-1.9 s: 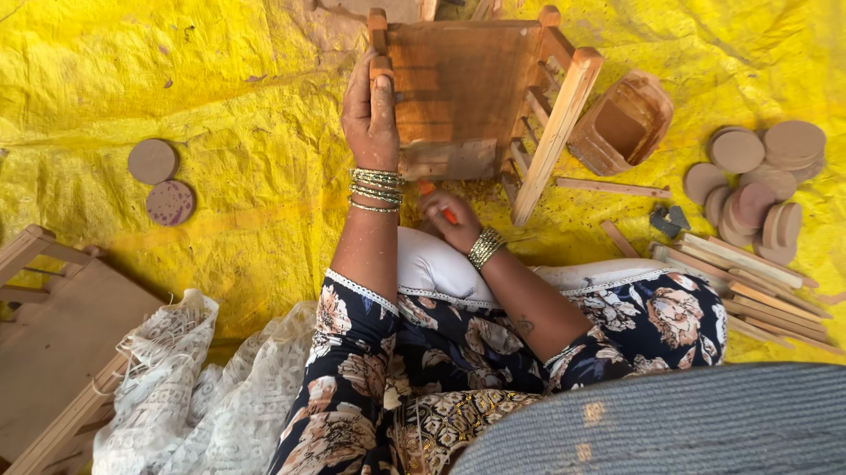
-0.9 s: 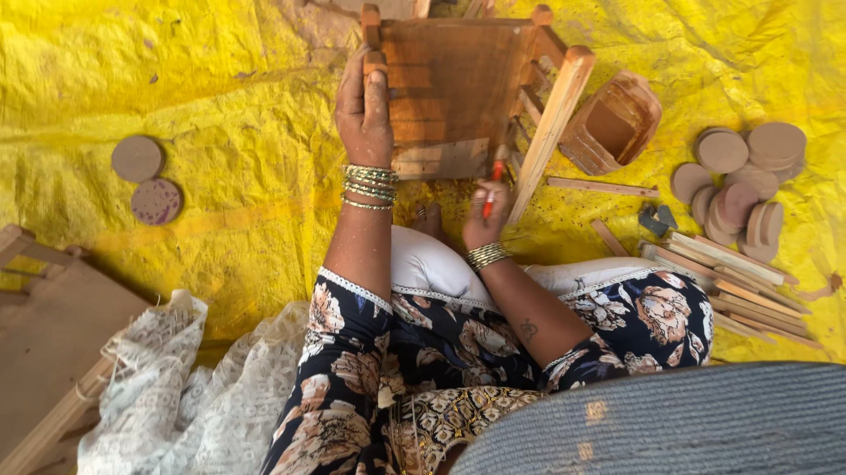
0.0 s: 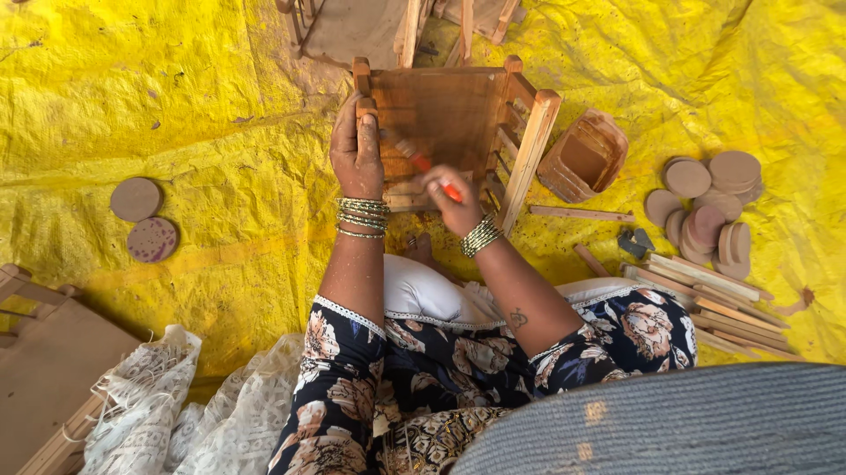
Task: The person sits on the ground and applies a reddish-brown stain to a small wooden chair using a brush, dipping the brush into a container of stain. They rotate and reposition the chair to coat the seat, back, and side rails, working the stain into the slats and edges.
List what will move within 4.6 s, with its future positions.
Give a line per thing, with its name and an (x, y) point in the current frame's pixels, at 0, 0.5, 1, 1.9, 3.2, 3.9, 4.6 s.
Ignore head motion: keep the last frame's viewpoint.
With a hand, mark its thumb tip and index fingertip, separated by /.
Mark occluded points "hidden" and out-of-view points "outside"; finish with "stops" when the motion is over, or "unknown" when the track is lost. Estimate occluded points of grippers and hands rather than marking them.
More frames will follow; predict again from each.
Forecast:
small wooden chair: (440, 140) (442, 138) (440, 136) (458, 139) (477, 161) (481, 163) (475, 154)
orange-handled paintbrush: (424, 165) (433, 153) (403, 163) (495, 182) (511, 227) (500, 231) (477, 234)
left hand: (366, 116)/(358, 94) (367, 116)/(360, 94) (366, 113)/(356, 91) (383, 118)/(373, 96) (405, 138)/(394, 115) (422, 143)/(397, 118) (413, 144)/(387, 99)
right hand: (434, 180)/(433, 175) (437, 172)/(434, 172) (408, 168)/(406, 166) (485, 194)/(481, 188) (496, 237)/(496, 237) (487, 243)/(489, 243) (468, 246)/(470, 245)

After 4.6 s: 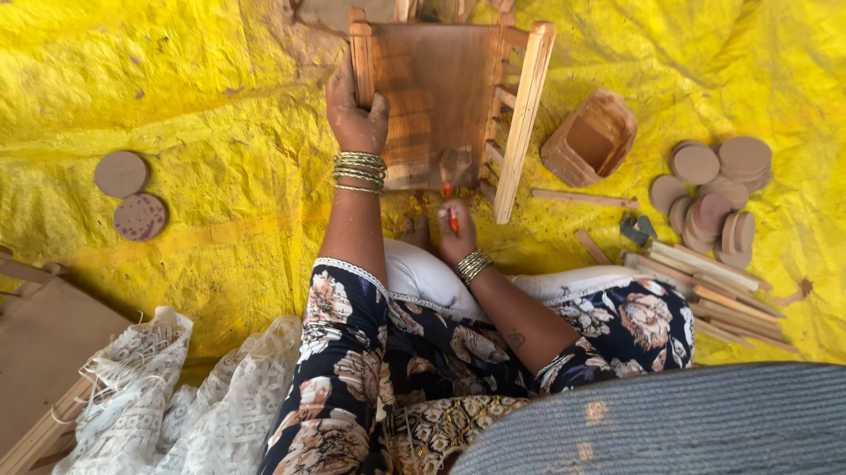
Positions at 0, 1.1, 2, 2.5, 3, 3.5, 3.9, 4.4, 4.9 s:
small wooden chair: (442, 106) (462, 121) (502, 112) (493, 118) (479, 122) (451, 137) (428, 138) (418, 125) (415, 135)
orange-handled paintbrush: (448, 194) (659, 194) (696, 176) (690, 185) (687, 197) (662, 202) (483, 226) (392, 220) (445, 211)
left hand: (377, 94)/(346, 41) (433, 156)/(376, 117) (469, 152)/(401, 146) (459, 159)/(404, 151) (445, 167)/(386, 159) (382, 161)/(378, 157) (347, 166)/(356, 157) (342, 150)/(340, 144) (344, 158)/(339, 149)
right hand: (438, 207)/(440, 205) (666, 193)/(666, 190) (713, 165)/(712, 169) (704, 171)/(703, 179) (699, 184)/(699, 190) (686, 223)/(676, 218) (476, 234)/(479, 219) (390, 214)/(381, 203) (431, 218)/(441, 194)

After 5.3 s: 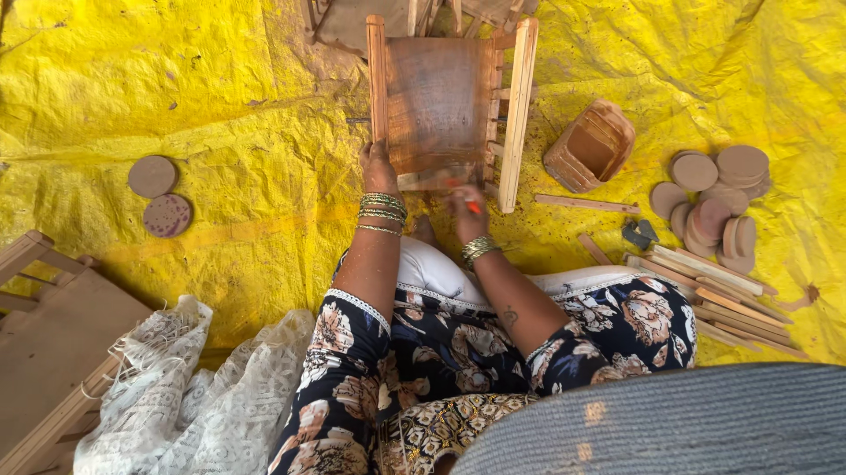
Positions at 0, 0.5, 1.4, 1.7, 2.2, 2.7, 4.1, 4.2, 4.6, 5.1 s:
small wooden chair: (443, 111) (443, 109) (438, 105) (433, 108) (434, 103) (432, 106) (433, 101) (431, 100) (431, 101) (426, 92)
orange-handled paintbrush: (456, 187) (412, 200) (467, 193) (434, 212) (480, 204) (430, 206) (435, 196) (461, 199) (413, 205) (477, 176)
right hand: (452, 180)/(448, 178) (418, 191)/(407, 192) (472, 191)/(469, 185) (424, 206)/(433, 198) (479, 204)/(478, 203) (423, 208)/(425, 201) (437, 205)/(434, 194) (458, 204)/(457, 193) (410, 211)/(410, 197) (465, 192)/(475, 165)

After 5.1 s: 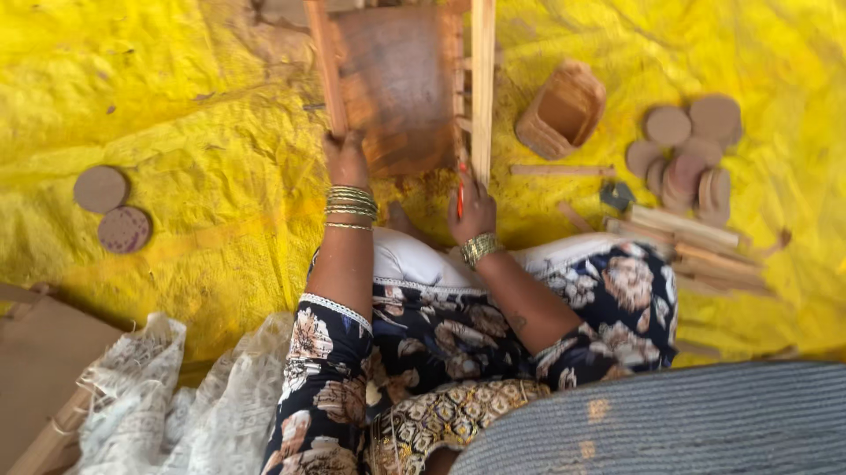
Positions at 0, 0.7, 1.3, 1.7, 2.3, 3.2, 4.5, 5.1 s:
small wooden chair: (399, 90) (394, 93) (398, 89) (397, 88) (396, 90) (422, 80) (434, 73) (434, 73)
orange-handled paintbrush: (461, 174) (430, 165) (393, 199) (453, 174) (437, 174) (560, 182) (660, 129) (637, 126)
left hand: (359, 121)/(341, 119) (348, 124)/(322, 120) (352, 121)/(323, 116) (350, 120)/(322, 116) (350, 126)/(323, 122) (384, 115)/(356, 107) (516, 148)/(508, 136) (507, 169)/(497, 152)
right hand: (451, 192)/(459, 163) (419, 178)/(429, 149) (384, 200)/(379, 189) (441, 186)/(447, 163) (437, 192)/(439, 169) (569, 200)/(566, 181) (667, 118)/(663, 121) (645, 117)/(640, 118)

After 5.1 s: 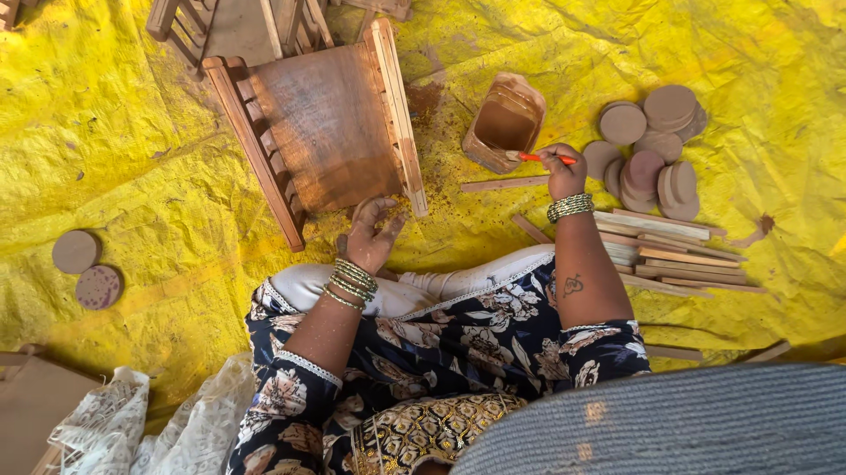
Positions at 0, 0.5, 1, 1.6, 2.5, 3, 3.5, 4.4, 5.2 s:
small wooden chair: (322, 129) (322, 129) (316, 136) (299, 148) (286, 146) (288, 149) (289, 150) (286, 161) (294, 158)
orange-handled paintbrush: (535, 157) (536, 157) (518, 166) (411, 143) (327, 118) (329, 111) (364, 223) (328, 185) (332, 156)
left hand: (400, 220)/(391, 203) (403, 220)/(393, 201) (405, 225)/(393, 201) (388, 249)/(384, 226) (375, 258)/(372, 225) (378, 260)/(375, 226) (385, 265)/(381, 230) (377, 280)/(374, 242) (383, 277)/(377, 242)
right hand: (541, 148)/(537, 149) (542, 150)/(536, 149) (525, 156)/(523, 156) (425, 157)/(426, 142) (332, 118)/(337, 124) (338, 119)/(340, 122) (373, 231)/(377, 237) (337, 207)/(339, 199) (344, 188)/(339, 166)

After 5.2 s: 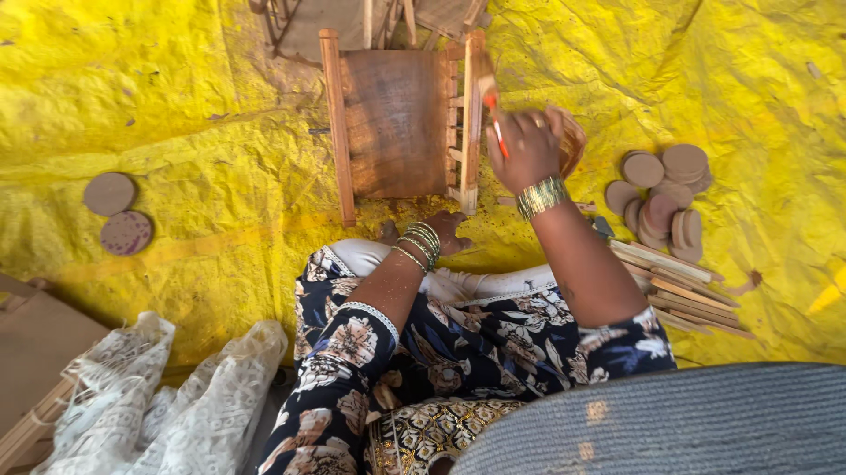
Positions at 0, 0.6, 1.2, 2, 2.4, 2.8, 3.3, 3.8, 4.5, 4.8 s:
small wooden chair: (399, 124) (383, 117) (402, 128) (402, 152) (400, 159) (397, 156) (395, 161) (397, 153) stops
orange-handled paintbrush: (492, 104) (478, 213) (490, 244) (486, 277) (481, 283) (485, 280) (480, 293) (492, 278) (497, 269) (492, 261)
left hand: (471, 244)/(463, 215) (460, 242)/(453, 215) (469, 248)/(455, 223) (461, 255)/(433, 222) (457, 265)/(433, 241) (456, 265)/(433, 242) (456, 266)/(433, 243) (459, 264)/(439, 234) stops
right hand: (494, 135)/(494, 115) (483, 236)/(484, 226) (496, 265)/(495, 250) (487, 300)/(486, 284) (482, 301)/(480, 287) (488, 301)/(488, 287) (482, 310)/(482, 299) (496, 297)/(494, 289) (505, 285)/(502, 276) (502, 280)/(498, 269)

